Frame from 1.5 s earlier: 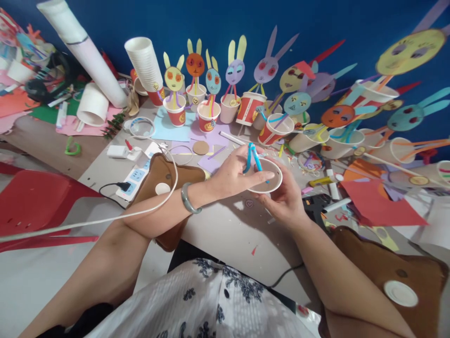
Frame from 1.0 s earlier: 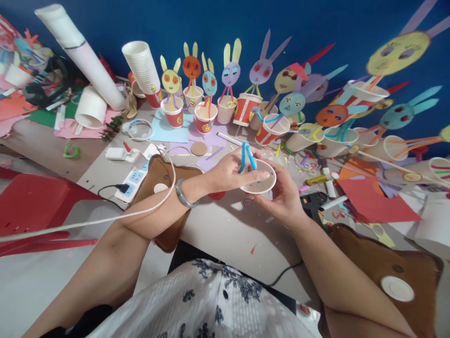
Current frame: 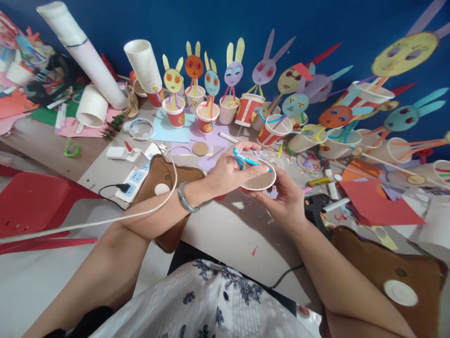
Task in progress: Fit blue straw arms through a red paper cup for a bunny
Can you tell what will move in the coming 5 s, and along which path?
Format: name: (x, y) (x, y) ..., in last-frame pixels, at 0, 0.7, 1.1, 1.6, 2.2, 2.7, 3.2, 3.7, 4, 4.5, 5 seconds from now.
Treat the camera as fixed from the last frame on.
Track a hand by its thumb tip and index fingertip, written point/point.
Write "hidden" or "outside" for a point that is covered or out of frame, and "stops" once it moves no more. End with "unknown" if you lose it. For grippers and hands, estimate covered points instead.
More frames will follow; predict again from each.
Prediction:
blue straw arms: (243, 160) (241, 158) (242, 158) (243, 160) (244, 165) (248, 167) (248, 167) (248, 168) (248, 167) (248, 167) (244, 161)
left hand: (270, 169)/(260, 160) (268, 169)/(261, 167) (271, 168)/(260, 166) (273, 169)/(261, 163) (269, 170)/(259, 171) (272, 177)/(265, 171) unknown
right hand: (247, 191)/(258, 162) (246, 190)/(260, 168) (248, 190)/(261, 166) (250, 190)/(264, 167) (250, 190)/(265, 168) (250, 190)/(265, 171) (272, 183)/(270, 174) (272, 184)/(271, 181) (272, 182)/(273, 181) (273, 180)/(273, 180) (271, 182)/(268, 174)

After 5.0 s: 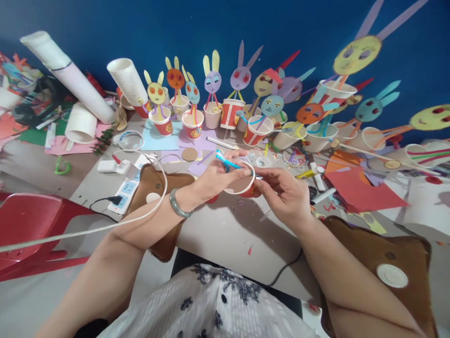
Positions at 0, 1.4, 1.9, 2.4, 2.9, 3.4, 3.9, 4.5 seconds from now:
blue straw arms: (228, 162) (241, 172) (237, 167) (236, 168) (238, 168) (238, 172) (234, 168) (231, 164)
left hand: (256, 170)/(248, 174) (249, 180)/(241, 180) (253, 173)/(245, 172) (254, 174)/(246, 162) (254, 178)/(244, 178) (252, 179)/(249, 177) (250, 172)/(246, 172) (250, 172)/(246, 166)

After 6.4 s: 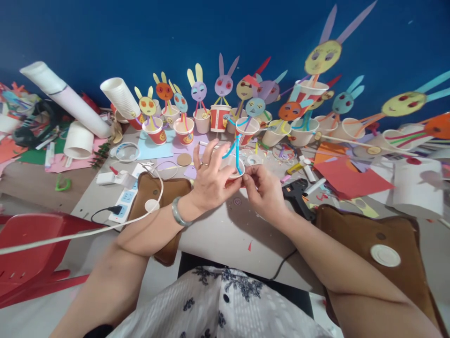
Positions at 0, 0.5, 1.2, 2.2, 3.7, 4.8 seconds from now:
red paper cup: (231, 172) (232, 169) (235, 165) (237, 163) (227, 181) (230, 196)
blue straw arms: (236, 150) (243, 150) (249, 149) (246, 145) (230, 161) (240, 174)
left hand: (241, 177)/(232, 176) (239, 177)/(234, 180) (235, 175)/(242, 177) (235, 172)/(234, 155) (233, 157)/(233, 156) (243, 171)/(240, 169)
right hand: (245, 175)/(245, 178) (241, 175)/(245, 180) (243, 175)/(245, 180) (247, 168)/(253, 170) (242, 175)/(243, 176) (244, 175)/(250, 173)

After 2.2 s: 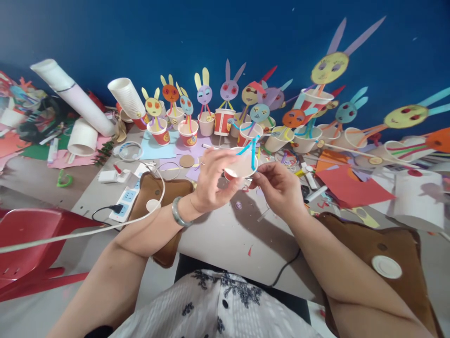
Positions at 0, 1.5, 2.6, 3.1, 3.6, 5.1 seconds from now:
red paper cup: (240, 167) (230, 184) (232, 199) (238, 208) (240, 206) (234, 203)
blue straw arms: (251, 149) (234, 165) (243, 178) (246, 186) (245, 185) (242, 182)
left hand: (239, 176)/(239, 159) (238, 161)/(237, 160) (247, 176)/(243, 173) (254, 186)/(249, 179) (254, 186)/(248, 180) (247, 180)/(244, 171)
right hand: (251, 172)/(256, 174) (245, 179)/(246, 180) (247, 179)/(253, 178) (249, 182)/(253, 186) (249, 182)/(253, 184) (238, 189)/(247, 186)

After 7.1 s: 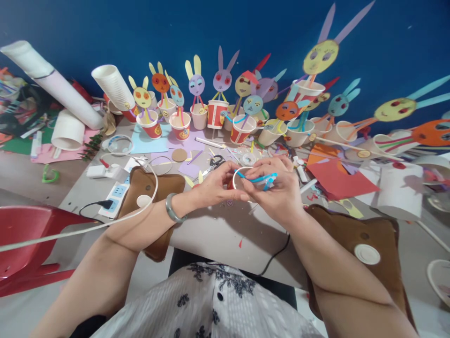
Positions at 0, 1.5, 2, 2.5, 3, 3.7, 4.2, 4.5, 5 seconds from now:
blue straw arms: (262, 179) (266, 178) (265, 180) (265, 181) (262, 181) (265, 183) (258, 179) (270, 166) (272, 159)
left hand: (252, 200)/(241, 177) (233, 168)/(236, 163) (233, 168)/(238, 164) (234, 168)/(238, 165) (234, 168)/(237, 165) (235, 168)/(236, 165) (233, 162)/(233, 162) (236, 180)/(241, 165) (244, 191)/(247, 167)
right hand: (243, 176)/(249, 180) (253, 175)/(254, 181) (254, 177)/(248, 179) (255, 179)/(248, 179) (252, 178)/(246, 179) (252, 179)/(250, 184) (250, 178)/(244, 181) (250, 172)/(254, 180) (261, 160)/(267, 157)

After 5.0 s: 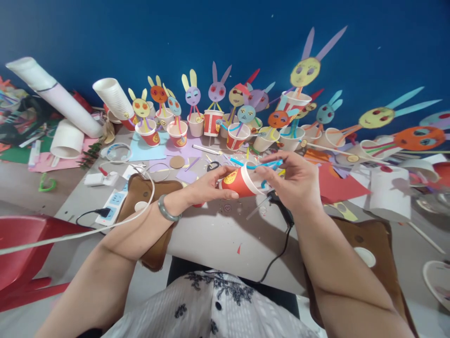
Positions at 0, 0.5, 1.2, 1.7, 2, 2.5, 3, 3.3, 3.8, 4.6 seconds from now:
red paper cup: (240, 181) (245, 185) (244, 179) (245, 183) (246, 186) (250, 189) (239, 167) (232, 170) (223, 184) (222, 197)
blue straw arms: (265, 165) (269, 166) (261, 160) (261, 162) (262, 163) (264, 165) (243, 137) (232, 157) (226, 169) (226, 177)
left hand: (240, 196)/(243, 173) (243, 199)/(244, 177) (244, 192)/(241, 174) (242, 188)/(241, 176) (242, 192)/(241, 178) (241, 194)/(244, 182) (235, 177)/(237, 160) (222, 161)/(224, 150) (229, 173)/(220, 177) (233, 182)/(228, 181)

